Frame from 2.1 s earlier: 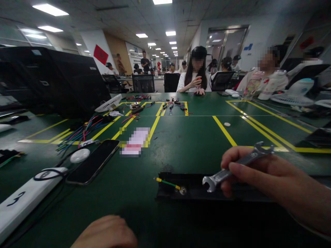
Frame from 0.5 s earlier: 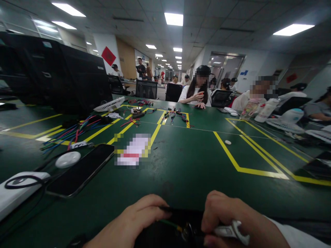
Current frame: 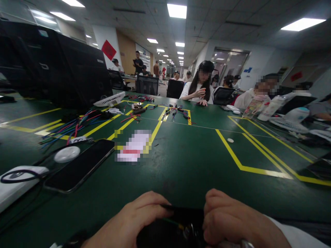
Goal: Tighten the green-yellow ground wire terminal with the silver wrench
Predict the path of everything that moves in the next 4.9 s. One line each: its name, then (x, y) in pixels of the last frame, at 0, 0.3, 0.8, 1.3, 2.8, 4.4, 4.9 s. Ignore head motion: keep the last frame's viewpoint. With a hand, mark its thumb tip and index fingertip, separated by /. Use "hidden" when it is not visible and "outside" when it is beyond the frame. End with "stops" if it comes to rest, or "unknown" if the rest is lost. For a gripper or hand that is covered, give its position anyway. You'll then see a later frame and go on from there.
silver open-end wrench: (245, 244) (236, 242) (227, 231) (224, 229) hidden (223, 227) (223, 224)
left hand: outside/(180, 218) outside/(179, 219) (158, 234)/(171, 217) outside/(169, 220) (157, 215)/(155, 227) (154, 220)/(159, 221) (156, 218)/(160, 224)
right hand: (190, 232)/(195, 223) (191, 224)/(196, 219) (210, 231)/(212, 231) (209, 231)/(211, 231) unknown

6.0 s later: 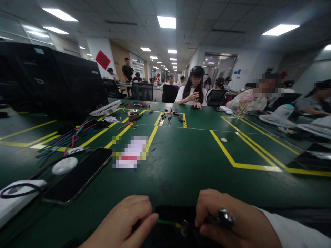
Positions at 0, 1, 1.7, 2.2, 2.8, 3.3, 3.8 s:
silver open-end wrench: (213, 220) (213, 221) (217, 228) (211, 209) (214, 220) (212, 222) (213, 219)
right hand: (202, 228)/(202, 232) (191, 222)/(197, 220) (183, 215)/(187, 212) (199, 210)/(204, 217) (200, 223)/(203, 234) (186, 233)/(194, 232) (189, 224)/(195, 232)

